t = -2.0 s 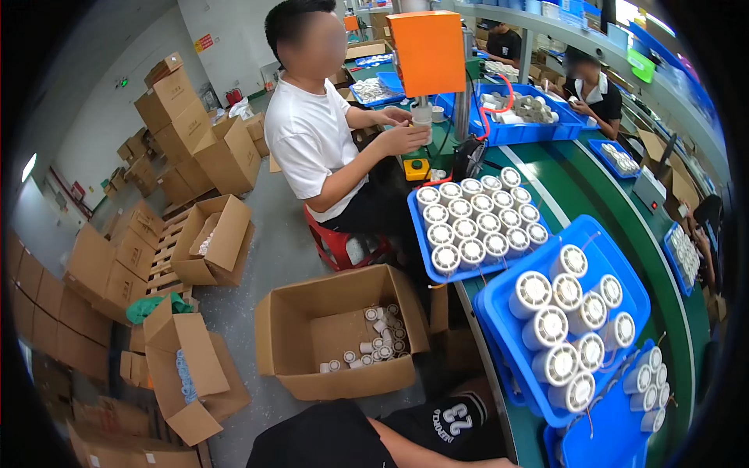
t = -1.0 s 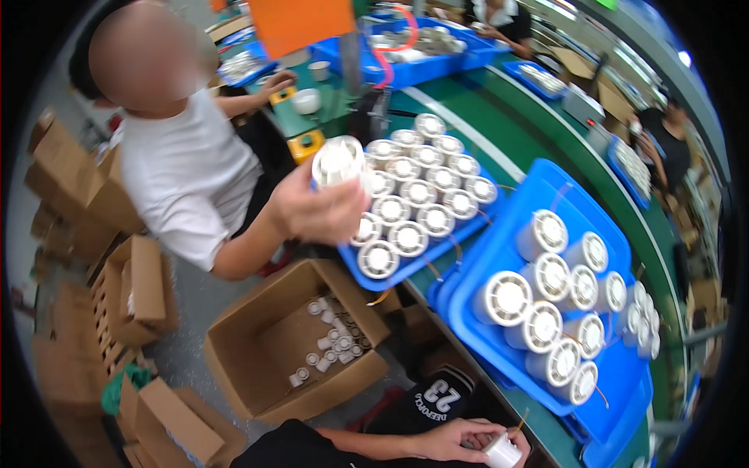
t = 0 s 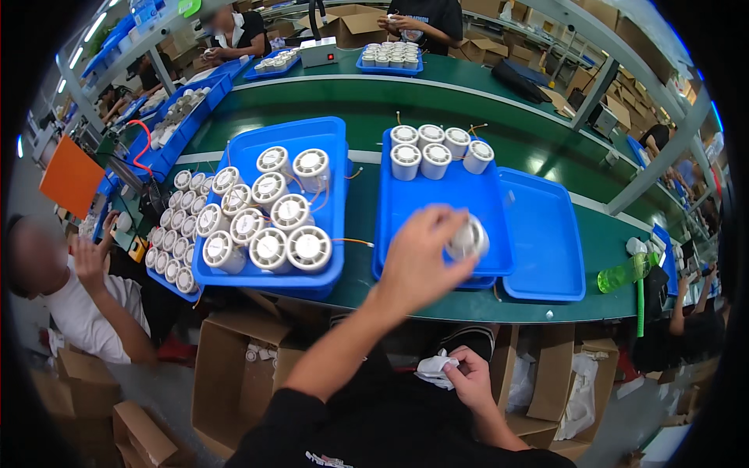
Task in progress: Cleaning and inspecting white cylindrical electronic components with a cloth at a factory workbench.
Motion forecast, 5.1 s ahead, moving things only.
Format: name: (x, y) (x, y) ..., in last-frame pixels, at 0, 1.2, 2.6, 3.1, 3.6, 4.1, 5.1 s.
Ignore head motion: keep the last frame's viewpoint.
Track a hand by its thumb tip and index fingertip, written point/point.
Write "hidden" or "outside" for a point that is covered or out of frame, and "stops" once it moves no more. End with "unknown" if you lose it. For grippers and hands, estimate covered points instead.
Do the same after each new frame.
white cleaning cloth: (435, 371) (391, 296) (433, 373) (450, 351) (426, 316) (459, 294) (440, 304)
white cylindrical component with wire: (466, 240) (456, 164) stops
white cylindrical component with wire: (309, 249) (315, 249) (421, 406) (437, 330) (441, 303) (434, 302) (428, 324)
left hand: (469, 257)/(465, 215) (316, 257)/(330, 226) (405, 419)/(410, 384) (440, 353)/(419, 318) (432, 327)/(417, 295) (433, 326)/(412, 293) (411, 329)/(425, 307)
right hand: (443, 366)/(447, 364) (409, 285)/(415, 285) (430, 371)/(416, 371) (452, 349)/(462, 341) (434, 322)/(434, 316) (445, 318)/(455, 306) (445, 329)/(444, 290)

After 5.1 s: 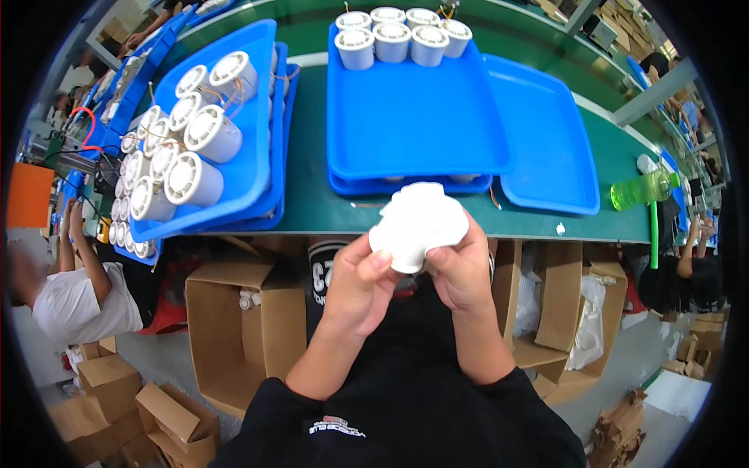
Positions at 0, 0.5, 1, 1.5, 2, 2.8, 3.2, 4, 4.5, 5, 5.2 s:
white cleaning cloth: (421, 214) (429, 238) (518, 220) (585, 253) (585, 210) (573, 207) (592, 176) (578, 254) (604, 251) (600, 255) (583, 263)
white cylindrical component with wire: (406, 243) (406, 247) (445, 231) (516, 208) (539, 182) (521, 167) (542, 148) (549, 95) (630, 153) (582, 119) (549, 98)
left hand: (384, 252)/(404, 221) (371, 242)/(414, 228) (442, 268)/(406, 215) (501, 240)/(505, 195) (540, 190)/(525, 168) (507, 160)/(547, 176) (529, 122)/(549, 144) (554, 97)/(562, 80) (619, 164)/(634, 167) (578, 123)/(593, 117) (552, 104)/(555, 91)
right hand: (431, 249)/(427, 196) (414, 269)/(406, 197) (555, 203)/(511, 206) (607, 286)/(587, 229) (586, 204)/(597, 182) (562, 227)/(591, 211) (582, 174)/(598, 172) (577, 254)/(586, 253) (602, 252)/(611, 253) (600, 259)/(606, 258) (586, 267)/(590, 263)

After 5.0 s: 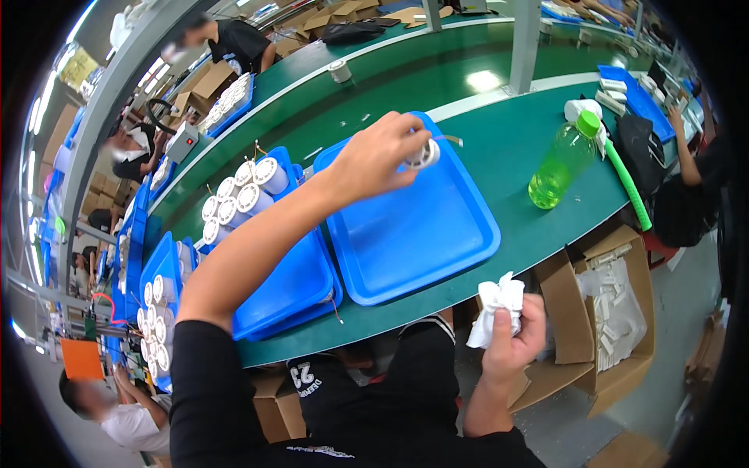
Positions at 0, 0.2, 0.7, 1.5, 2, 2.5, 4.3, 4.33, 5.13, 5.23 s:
white cleaning cloth: (496, 308) (483, 322) (434, 306) (284, 366) (175, 400) (234, 397) (324, 348) stops
white cylindrical component with wire: (421, 152) (409, 137) (413, 131) stops
white cylindrical component with wire: (171, 360) (171, 360) (171, 360) (163, 365) (161, 384) (213, 383) (299, 357) (301, 356) (322, 361) (321, 361)
left hand: (412, 166)/(423, 143) (410, 144)/(409, 125) (159, 313)/(150, 291) (174, 370)/(154, 343) (175, 395)/(148, 376) (234, 398)/(193, 382) (266, 368)/(305, 354) (268, 367)/(306, 354) (335, 380)/(309, 345) (343, 379)/(310, 347)
right hand: (495, 313)/(511, 303) (486, 325)/(496, 315) (444, 303)/(447, 282) (285, 368)/(284, 357) (185, 398)/(169, 397) (236, 403)/(234, 397) (322, 354)/(323, 342) (324, 354)/(325, 342) (308, 369)/(345, 315) (307, 364)/(338, 310)

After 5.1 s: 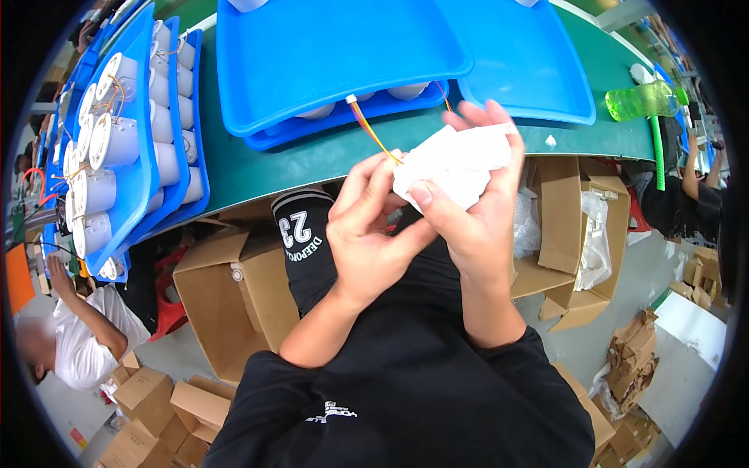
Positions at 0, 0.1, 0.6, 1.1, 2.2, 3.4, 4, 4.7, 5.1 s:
white cleaning cloth: (462, 161) (457, 153) (483, 155) (478, 164) (576, 206) (437, 194) (249, 313) (411, 273) (440, 259)
white cylindrical component with wire: (424, 173) (420, 174) (413, 163) (416, 155) (577, 40) outside stops
white cylindrical component with wire: (90, 191) (90, 191) (90, 191) (90, 191) (90, 191) (108, 205) (104, 272) (337, 307) (378, 243)
left hand: (431, 208)/(394, 147) (436, 210)/(401, 149) (427, 204)/(384, 147) (362, 167)/(405, 147) (582, 63)/(550, 9) (108, 219)/(87, 177) (119, 308)/(71, 258) (315, 314)/(306, 256) (372, 278)/(337, 232)
right hand: (419, 178)/(493, 107) (418, 169)/(478, 99) (486, 153)/(455, 115) (461, 155)/(452, 132) (584, 189)/(583, 179) (447, 182)/(448, 148) (252, 304)/(231, 312) (366, 271)/(340, 255) (352, 279)/(351, 211)

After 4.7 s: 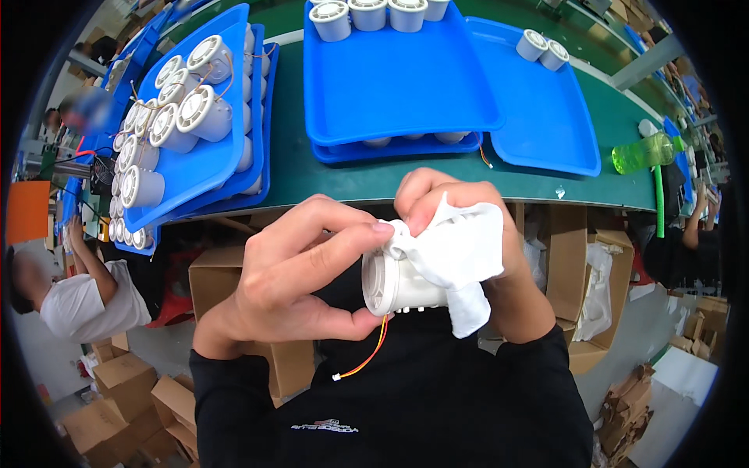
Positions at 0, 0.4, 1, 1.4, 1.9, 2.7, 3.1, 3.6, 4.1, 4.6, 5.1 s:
white cleaning cloth: (461, 255) (471, 266) (571, 246) (539, 235) (533, 233) (533, 239) (543, 242) (548, 239) (609, 270) (593, 211) (587, 232)
white cylindrical component with wire: (406, 274) (428, 245) (396, 178) (402, 179) (394, 184) (437, 189) (489, 238) (517, 260) (555, 240) (555, 219) (539, 76)
left hand: (374, 290)/(396, 228) (418, 272)/(411, 222) (352, 193)/(376, 164) (357, 187)/(418, 188) (378, 189)/(435, 195) (404, 201)/(427, 186) (464, 275)/(480, 280) (481, 258)/(508, 294) (518, 228)/(546, 275) (536, 233)/(548, 252) (529, 83)/(548, 64)
right hand: (430, 251)/(412, 238) (399, 275)/(405, 221) (587, 223)/(576, 212) (522, 214)/(529, 191) (539, 210)/(531, 193) (543, 214)/(534, 200) (550, 218)/(543, 203) (551, 218)/(542, 204) (579, 249)/(601, 235) (586, 204)/(594, 195) (583, 219)/(587, 220)

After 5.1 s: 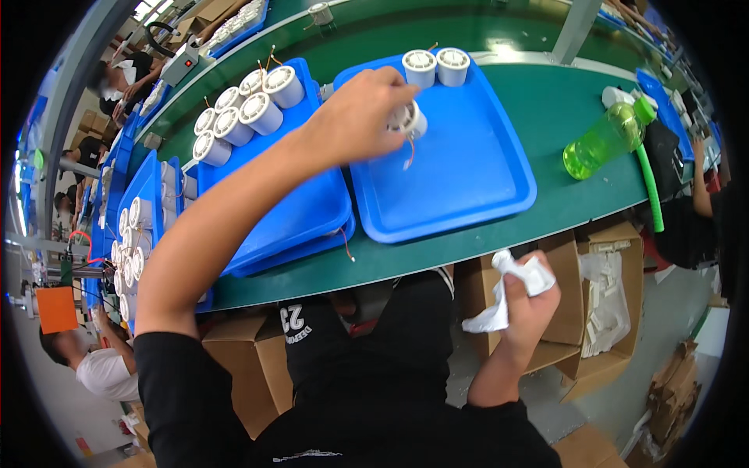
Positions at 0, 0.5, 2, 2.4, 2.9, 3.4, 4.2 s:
white cleaning cloth: (513, 288) (504, 299) (235, 378) (267, 361) (276, 341) (280, 351) (295, 305)
white cylindrical component with wire: (405, 119) (387, 77) stops
white cylindrical component with wire: hidden hidden (210, 331) (258, 316) (263, 297) (280, 305) (284, 322)
left hand: (397, 132)/(416, 96) (363, 81)/(369, 39) (240, 358)/(202, 310) (289, 340)/(243, 301) (283, 327)/(242, 287) (257, 330)/(268, 286) (257, 307)/(292, 296)
right hand: (504, 275)/(514, 272) (511, 280)/(517, 270) (235, 357)/(216, 354) (262, 348)/(258, 341) (279, 355)/(269, 334) (274, 347)/(306, 303) (302, 331)/(311, 272)

